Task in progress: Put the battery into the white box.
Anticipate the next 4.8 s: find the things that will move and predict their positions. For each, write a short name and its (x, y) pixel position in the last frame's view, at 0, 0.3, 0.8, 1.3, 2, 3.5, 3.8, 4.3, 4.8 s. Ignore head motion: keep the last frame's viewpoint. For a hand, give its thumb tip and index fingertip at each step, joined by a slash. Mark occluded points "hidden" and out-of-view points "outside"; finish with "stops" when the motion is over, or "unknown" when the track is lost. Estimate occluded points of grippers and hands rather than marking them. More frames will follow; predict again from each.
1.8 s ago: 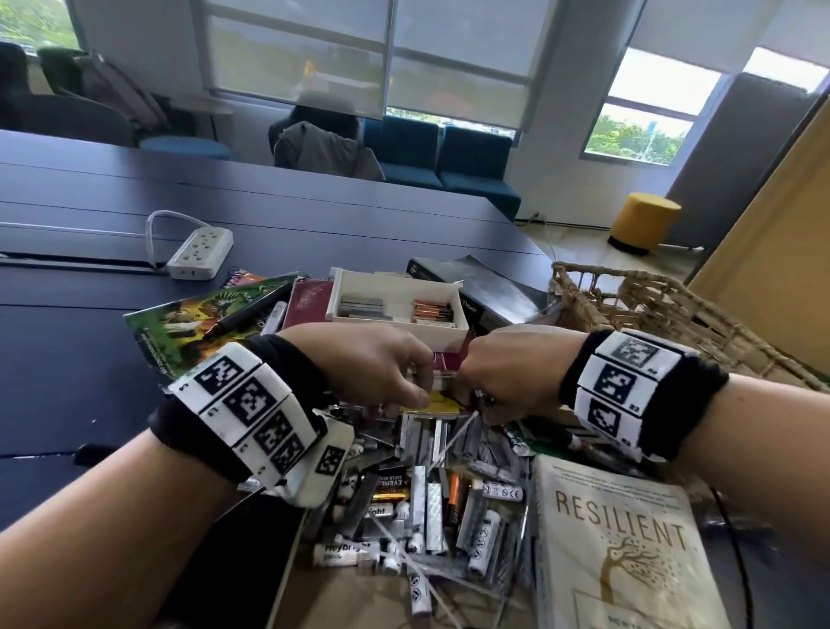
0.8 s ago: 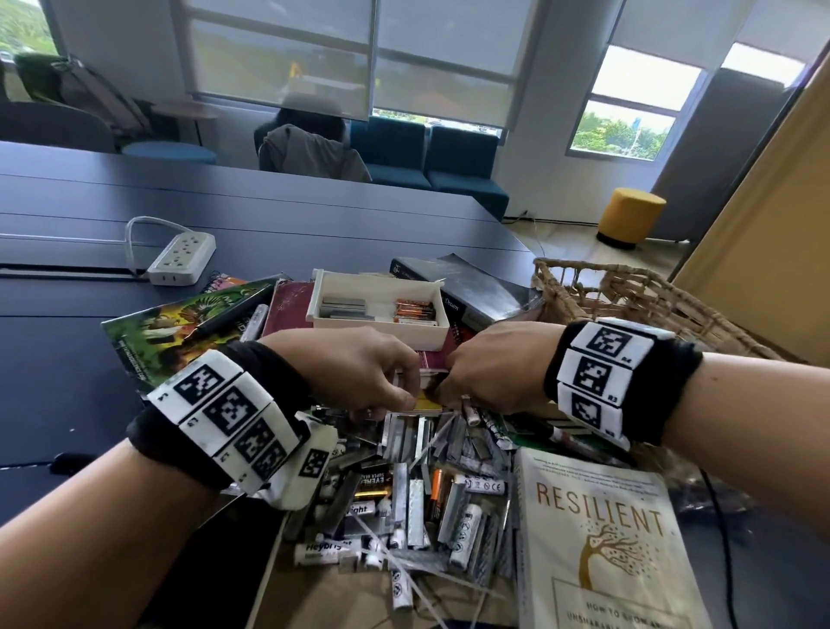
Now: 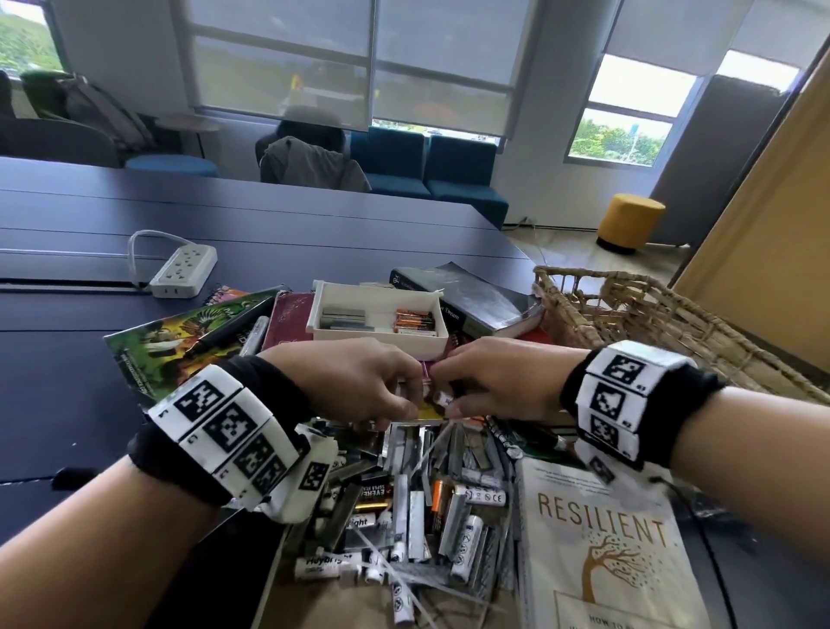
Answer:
white battery: (441, 399) (458, 322) (504, 300) (521, 310) (511, 291) (425, 333) (420, 338) stops
white battery: hidden hidden hidden hidden (421, 313) (407, 308) (411, 310) (414, 330) (419, 332)
left hand: (422, 409)/(422, 410) (432, 409)/(432, 410) (486, 468)/(482, 459) (492, 498)/(477, 477) (407, 296)/(407, 299) (394, 305)/(397, 305) (397, 305)/(399, 308) (403, 327)/(415, 319) (388, 321)/(404, 326)
right hand: (443, 410)/(441, 398) (447, 337)/(472, 341) (492, 289)/(501, 309) (507, 303)/(508, 316) (507, 280)/(510, 297) (446, 325)/(428, 325) (443, 324)/(422, 312) (425, 329)/(422, 333) (444, 332)/(421, 335)

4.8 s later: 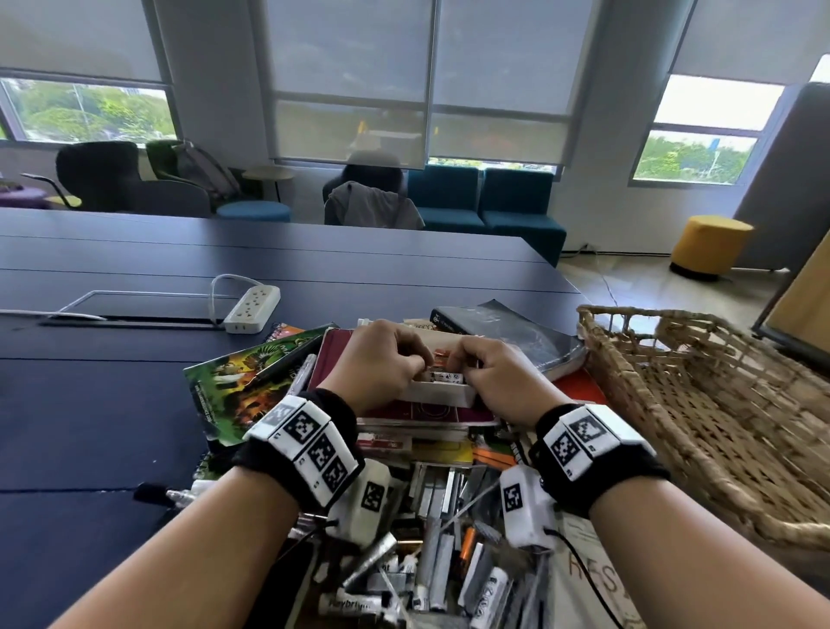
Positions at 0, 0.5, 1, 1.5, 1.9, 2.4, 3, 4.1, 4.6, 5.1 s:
white zip tie: (394, 597) (394, 597) (394, 597) (394, 597) (394, 597) (394, 597) outside (393, 338) (374, 314) (393, 316)
white zip tie: (469, 506) (469, 506) (469, 506) (469, 506) (469, 506) hidden hidden (418, 430) (453, 286) (457, 310)
left hand: (418, 362)/(433, 367) (421, 364)/(434, 369) (428, 363)/(435, 365) (412, 333)/(425, 331) (464, 429)/(467, 429) (475, 626)/(479, 580) (455, 621)/(457, 610) (402, 337)/(397, 341) (382, 309)/(381, 316) (396, 326)/(401, 333)
right hand: (474, 374)/(450, 377) (476, 372)/(451, 373) (465, 372)/(442, 366) (467, 356)/(462, 345) (436, 431)/(442, 436) (465, 491)/(461, 482) (469, 503)/(467, 494) (455, 426)/(461, 425) (443, 308)/(464, 234) (447, 324)/(482, 259)

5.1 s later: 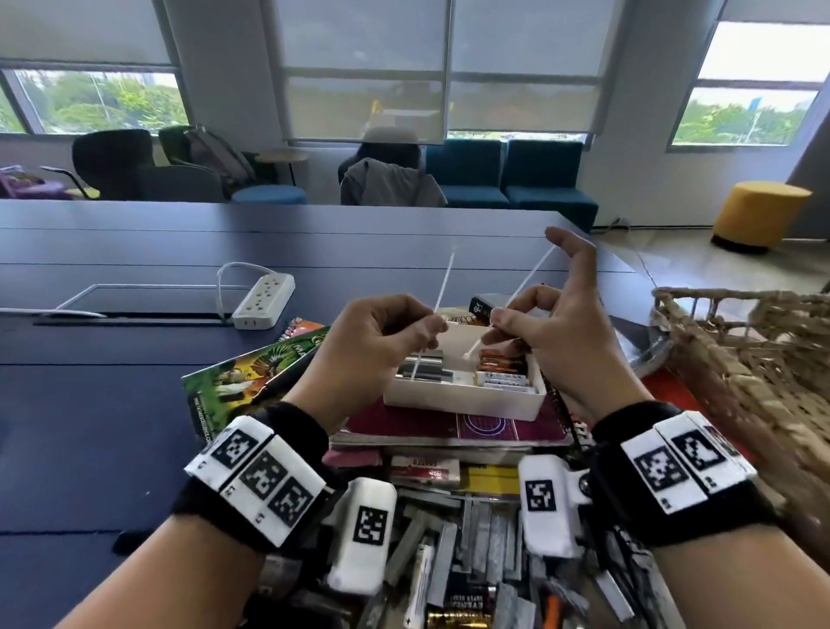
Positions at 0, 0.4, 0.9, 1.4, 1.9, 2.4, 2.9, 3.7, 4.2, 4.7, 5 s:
white zip tie: (434, 311) (432, 314) (439, 321) (415, 282) (413, 313) (411, 316) (413, 317) (407, 286) (433, 275) (505, 302) (491, 321)
white zip tie: (511, 300) (515, 298) (498, 302) (479, 312) (488, 327) hidden hidden hidden hidden hidden hidden
left hand: (436, 321)/(442, 330) (435, 322)/(439, 333) (445, 321)/(447, 335) (417, 292)/(424, 303) (413, 316)/(419, 334) (414, 316)/(420, 334) (415, 315)/(422, 334) (419, 297)/(428, 293) (402, 281)/(409, 280) (401, 294)/(409, 288) (397, 327)/(412, 303)
right hand: (498, 317)/(544, 233) (503, 307)/(555, 244) (489, 308)/(543, 237) (491, 313)/(483, 315) (492, 327)/(486, 332) (533, 314)/(527, 315) (522, 317)/(525, 319) (446, 336)/(444, 347) (515, 274)/(494, 279) (563, 279)/(551, 294) (538, 302)/(530, 319)

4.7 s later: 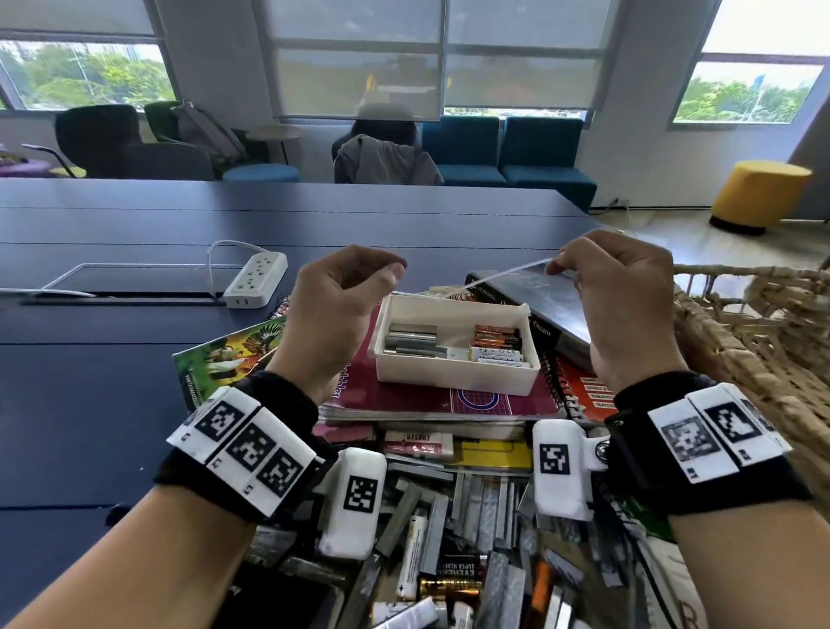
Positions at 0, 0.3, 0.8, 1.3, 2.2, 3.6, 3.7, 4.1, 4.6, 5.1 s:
white zip tie: (499, 275) (486, 295) (479, 298) hidden hidden hidden hidden hidden hidden hidden
left hand: (394, 269)/(402, 263) (392, 304)/(407, 279) (394, 307)/(412, 284) (396, 311)/(417, 290) (395, 310)/(419, 300) (489, 468)/(466, 466) (494, 470)/(467, 469) (500, 472)/(466, 468) (484, 516)/(453, 487) (473, 513)/(448, 490)
right hand: (559, 253)/(547, 269) (534, 277)/(526, 295) (513, 287)/(513, 296) (524, 308)/(513, 281) (525, 300)/(517, 320) (559, 529)/(585, 517) (569, 532)/(603, 512) (576, 536)/(600, 496) (568, 492)/(588, 488) (518, 399)/(540, 411)

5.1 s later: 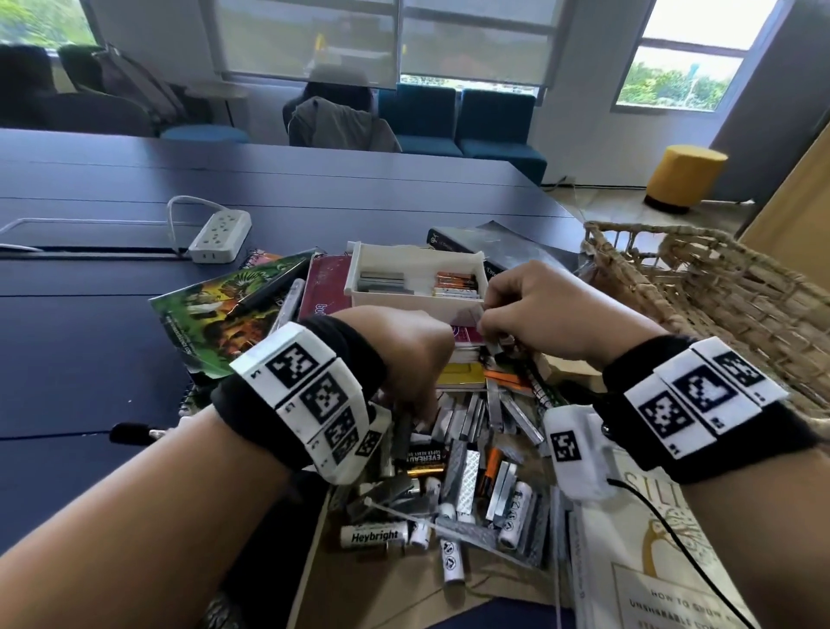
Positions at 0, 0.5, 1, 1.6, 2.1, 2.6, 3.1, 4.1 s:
strip of staples: hidden (445, 343) (386, 225) (390, 286) stops
strip of staples: (504, 337) (484, 276) (426, 225) (424, 241) (417, 255) (410, 264) (395, 247) (393, 278)
left hand: (437, 418)/(416, 403) (454, 342)/(432, 353) (385, 243)/(375, 236) (385, 278)/(391, 278) (378, 279)/(385, 285) (377, 275)/(382, 269) (376, 275)/(383, 244) (381, 278)/(388, 269)
right hand: (473, 325)/(491, 332) (479, 257)/(491, 268) (433, 242)/(432, 234) (431, 256)/(428, 246) (425, 266)/(420, 259) (415, 267)/(420, 267) (403, 251)/(404, 253) (421, 280)/(410, 280)

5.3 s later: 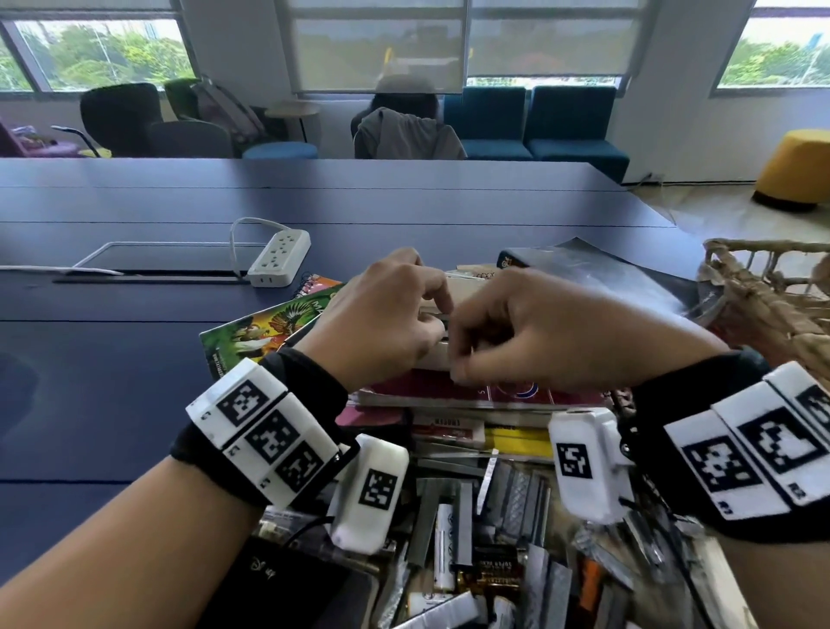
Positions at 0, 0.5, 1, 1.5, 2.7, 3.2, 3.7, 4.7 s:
left hand: (440, 314)/(456, 313) (440, 312)/(455, 306) (448, 297)/(453, 289) (453, 285)/(462, 288) (464, 290)/(466, 306) (493, 480)/(499, 472) (482, 480)/(469, 461) (510, 417)/(500, 418)
right hand: (452, 367)/(464, 377) (425, 492)/(441, 468) (436, 459)/(462, 447) (466, 444)/(485, 440) (474, 418)/(481, 402) (489, 303)/(494, 293) (490, 303)/(493, 291) (487, 282)/(498, 275)

